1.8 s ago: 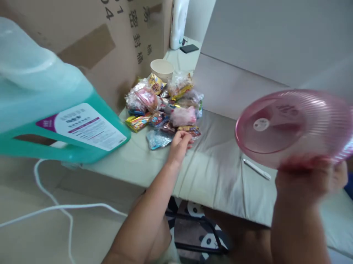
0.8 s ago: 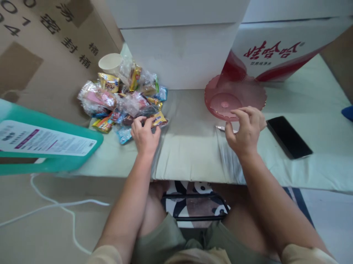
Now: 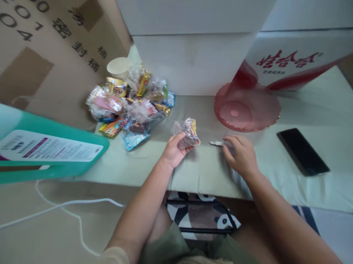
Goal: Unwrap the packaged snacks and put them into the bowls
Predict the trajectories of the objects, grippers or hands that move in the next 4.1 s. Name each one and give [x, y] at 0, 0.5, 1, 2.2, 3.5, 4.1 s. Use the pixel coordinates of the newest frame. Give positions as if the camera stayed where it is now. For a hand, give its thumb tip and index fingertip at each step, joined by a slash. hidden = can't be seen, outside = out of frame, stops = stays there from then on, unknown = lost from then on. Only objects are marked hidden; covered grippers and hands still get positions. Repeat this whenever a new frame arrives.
white paper bowl: [119, 67] [112, 71] [121, 68] [195, 106] stops
white utility knife: [220, 144] [220, 144] [220, 144] [223, 144] [233, 142] [239, 147]
brown and yellow snack bundle: [189, 133] [167, 134] [166, 133] [193, 145] [192, 146] [202, 150]
clear plastic wrap: [185, 132] [164, 133] [160, 132] [192, 144] [191, 146] [188, 147]
left hand: [186, 132]/[187, 132] [166, 132]/[170, 128] [160, 131]/[165, 124] [191, 143]/[191, 136] [188, 147]/[179, 138] [180, 140]/[176, 140]
right hand: [223, 146]/[221, 142] [113, 74]/[111, 74] [114, 78]/[129, 78] [229, 151]/[223, 141] [235, 146]/[236, 140] [210, 154]/[206, 151]

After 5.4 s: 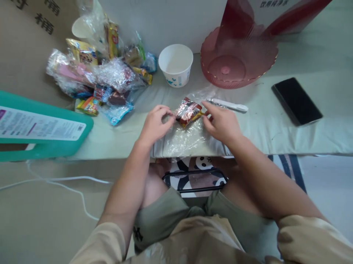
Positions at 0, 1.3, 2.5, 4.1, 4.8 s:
brown and yellow snack bundle: [189, 112] [226, 68] stops
clear plastic wrap: [186, 133] [186, 125] [183, 120] [197, 115] [183, 128]
left hand: [177, 119]/[173, 117] [165, 100]/[163, 107] [162, 110]/[158, 112] [167, 109]/[160, 101] [144, 109]/[158, 87]
right hand: [204, 118]/[197, 104] [233, 79]/[245, 45] [208, 101]/[212, 102] [262, 98]/[256, 97] [192, 136]/[196, 131]

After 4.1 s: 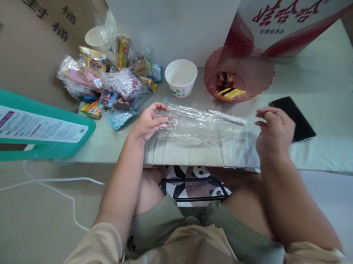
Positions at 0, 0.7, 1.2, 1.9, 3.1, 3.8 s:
clear plastic wrap: [199, 126] [187, 139] [194, 128] [197, 131] [200, 118] [195, 129]
left hand: [171, 119]/[164, 110] [150, 120]/[164, 99] [188, 124]/[190, 120] [179, 125]/[185, 126] [191, 125]/[186, 108] [178, 117]/[179, 124]
right hand: [261, 115]/[255, 114] [194, 147]/[197, 142] [201, 125]/[199, 120] [209, 122]/[209, 121] [208, 120]/[216, 123] [213, 123]/[212, 125]

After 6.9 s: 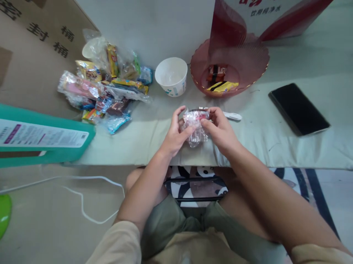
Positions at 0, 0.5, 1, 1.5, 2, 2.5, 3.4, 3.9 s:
white utility knife: [232, 116] [213, 114] [175, 126] [215, 114] stops
red snack bundle: [195, 124] [170, 115] [152, 110] [185, 126] [181, 128] [185, 126] [191, 129] [193, 135]
clear plastic wrap: [195, 128] [169, 115] [151, 110] [185, 126] [175, 126] [176, 126] [173, 137] [173, 145]
left hand: [196, 128]/[188, 112] [175, 119]/[162, 104] [151, 110]/[140, 97] [183, 126]/[177, 123] [174, 124]/[170, 120] [150, 119]/[147, 117] [162, 124]/[159, 120] [172, 129]/[173, 131]
right hand: [199, 121]/[203, 116] [218, 119]/[219, 120] [182, 129]/[186, 142] [222, 116]/[220, 113] [186, 133]/[178, 120] [219, 122]/[213, 126] [195, 149]/[192, 150] [190, 140]/[184, 124]

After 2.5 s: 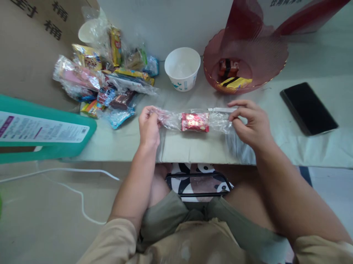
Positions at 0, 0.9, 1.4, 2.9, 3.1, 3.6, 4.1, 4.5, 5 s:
red snack bundle: [195, 122] [200, 124] [201, 131] [236, 66] stops
clear plastic wrap: [190, 121] [187, 132] [186, 140] [189, 133] [191, 133] [198, 129] [201, 125] [202, 124] [199, 118]
left hand: [159, 113]/[156, 111] [175, 119]/[169, 115] [185, 124]/[185, 127] [163, 113]/[162, 115] [161, 114]/[157, 113] [171, 113]/[164, 109] [156, 108]/[153, 112] [164, 114]/[161, 113] [163, 125]/[162, 102]
right hand: [233, 118]/[226, 123] [206, 146]/[202, 146] [200, 137]/[194, 120] [219, 117]/[218, 117] [232, 110]/[233, 111] [220, 121]/[223, 120] unknown

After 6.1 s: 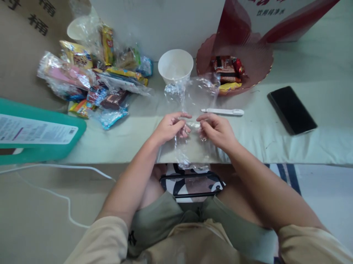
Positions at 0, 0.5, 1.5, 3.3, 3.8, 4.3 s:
clear plastic wrap: [192, 123] [196, 135] [189, 128] [177, 69] stops
left hand: [190, 125]/[192, 119] [176, 119]/[183, 123] [174, 112]/[174, 124] [123, 55]/[120, 38] unknown
right hand: [197, 123]/[196, 122] [209, 117]/[210, 119] [211, 120]/[207, 124] [212, 112]/[207, 116] [197, 115]/[196, 119] [192, 125]/[193, 113]

